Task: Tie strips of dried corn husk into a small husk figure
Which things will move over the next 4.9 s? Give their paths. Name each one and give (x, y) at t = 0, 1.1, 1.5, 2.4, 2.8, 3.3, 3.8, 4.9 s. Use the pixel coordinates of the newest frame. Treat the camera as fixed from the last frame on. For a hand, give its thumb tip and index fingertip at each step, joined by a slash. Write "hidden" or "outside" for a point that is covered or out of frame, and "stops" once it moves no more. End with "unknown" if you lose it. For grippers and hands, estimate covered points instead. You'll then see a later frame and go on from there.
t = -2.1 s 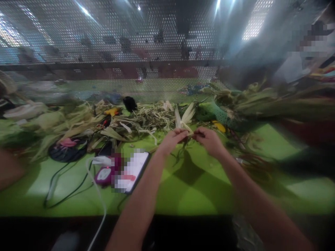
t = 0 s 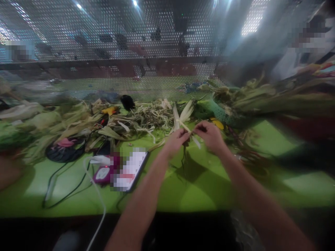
left hand: (191, 133)/(188, 137) (190, 136)/(187, 134) (191, 132)/(187, 135) (193, 134)/(190, 133) (184, 126)/(190, 133) (192, 133)/(189, 136) (189, 130)/(185, 133) (196, 142)/(192, 144)

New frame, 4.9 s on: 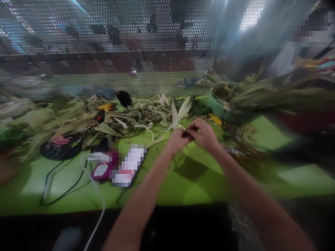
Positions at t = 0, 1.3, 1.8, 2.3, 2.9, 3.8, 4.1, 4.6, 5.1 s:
small tied corn husk figure: (185, 131) (178, 127) (184, 127) (186, 125) (185, 129) (186, 126) (187, 126) (185, 127) (189, 129)
left hand: (194, 138)/(190, 140) (185, 126)/(184, 126) (188, 127)/(184, 126) (189, 127)/(186, 126) (188, 132)/(187, 131) (189, 127)/(187, 128) (187, 126)/(186, 129) (188, 132)/(187, 133) (190, 133)/(189, 137)
right hand: (189, 130)/(189, 131) (183, 135)/(179, 134) (188, 128)/(189, 129) (191, 124)/(191, 126) (188, 129)/(189, 129) (189, 127)/(192, 128) (190, 125)/(191, 125) (189, 129)/(188, 126) (190, 129)/(193, 126)

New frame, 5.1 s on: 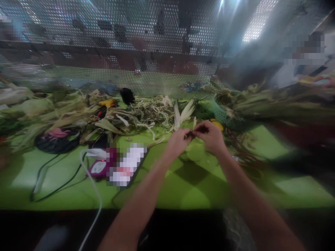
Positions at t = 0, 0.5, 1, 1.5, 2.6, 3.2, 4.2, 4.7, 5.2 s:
left hand: (192, 136)/(191, 139) (194, 136)/(195, 138) (194, 139)/(195, 140) (194, 140)/(190, 143) (193, 139)/(187, 142) (191, 139)/(185, 143) (190, 141)/(185, 143) (191, 141)/(186, 143) (190, 136)/(193, 139)
right hand: (193, 132)/(197, 130) (194, 131)/(197, 130) (198, 129)/(199, 127) (196, 136)/(196, 139) (193, 134)/(191, 135) (193, 135)/(189, 135) (194, 136)/(190, 137) (194, 135)/(191, 137) (195, 134)/(192, 135)

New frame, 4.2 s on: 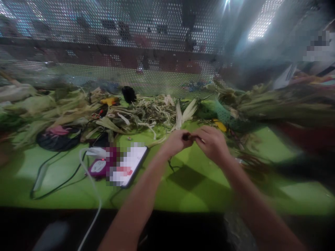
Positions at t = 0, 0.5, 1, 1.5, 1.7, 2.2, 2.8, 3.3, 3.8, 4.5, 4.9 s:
small tied corn husk figure: (191, 137) (191, 137) (191, 135) (191, 136) (191, 136) (191, 137) (193, 135) (192, 137) (194, 133) (192, 128) (193, 129)
left hand: (192, 142)/(187, 144) (193, 142)/(188, 143) (192, 137)/(195, 140) (193, 138)/(195, 141) (193, 138)/(195, 140) (195, 140)/(198, 140) (193, 138)/(196, 138) (192, 140)/(194, 143) (194, 138)/(196, 140) (191, 135)/(196, 133) (192, 133)/(196, 129)
right hand: (196, 136)/(192, 138) (197, 136)/(193, 137) (198, 134)/(194, 136) (198, 135)/(193, 137) (199, 135)/(193, 136) (195, 137)/(192, 136) (198, 133)/(196, 133) (196, 135)/(197, 136) (201, 126)/(200, 128) (202, 126)/(205, 125) (199, 129)/(201, 133)

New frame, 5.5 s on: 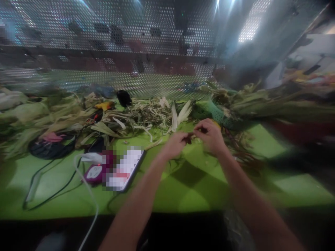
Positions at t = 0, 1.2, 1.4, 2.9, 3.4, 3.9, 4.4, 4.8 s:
small tied corn husk figure: (191, 135) (185, 131) (182, 132) (185, 132) (187, 133) (186, 132) (181, 134) (177, 133)
left hand: (186, 141)/(193, 142) (189, 131)/(185, 131) (186, 128)/(180, 130) (190, 132)/(185, 131) (191, 136)/(187, 134) (191, 134)/(186, 132) (185, 128)/(183, 129) (182, 127)/(179, 129)
right hand: (193, 130)/(194, 132) (190, 132)/(192, 132) (185, 136)/(185, 135) (192, 131)/(194, 134) (193, 129)/(194, 130) (194, 125)/(195, 127) (184, 138)/(188, 140) (184, 137)/(186, 139)

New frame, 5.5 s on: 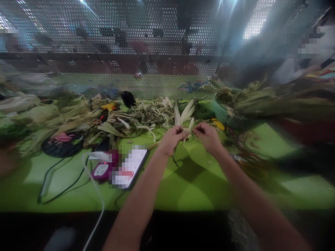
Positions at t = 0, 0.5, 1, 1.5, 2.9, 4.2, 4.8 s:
small tied corn husk figure: (187, 131) (189, 135) (193, 136) (191, 131) (191, 129) (189, 131) (188, 134)
left hand: (192, 132)/(188, 132) (195, 138)/(191, 139) (197, 142)/(192, 141) (191, 130)/(189, 133) (191, 131)/(190, 130) (192, 130)/(190, 133) (191, 137)/(190, 137)
right hand: (192, 131)/(195, 133) (192, 132)/(192, 134) (194, 129)/(196, 132) (193, 130)/(196, 132) (195, 128)/(196, 126) (194, 132)/(197, 134) (192, 132)/(193, 133)

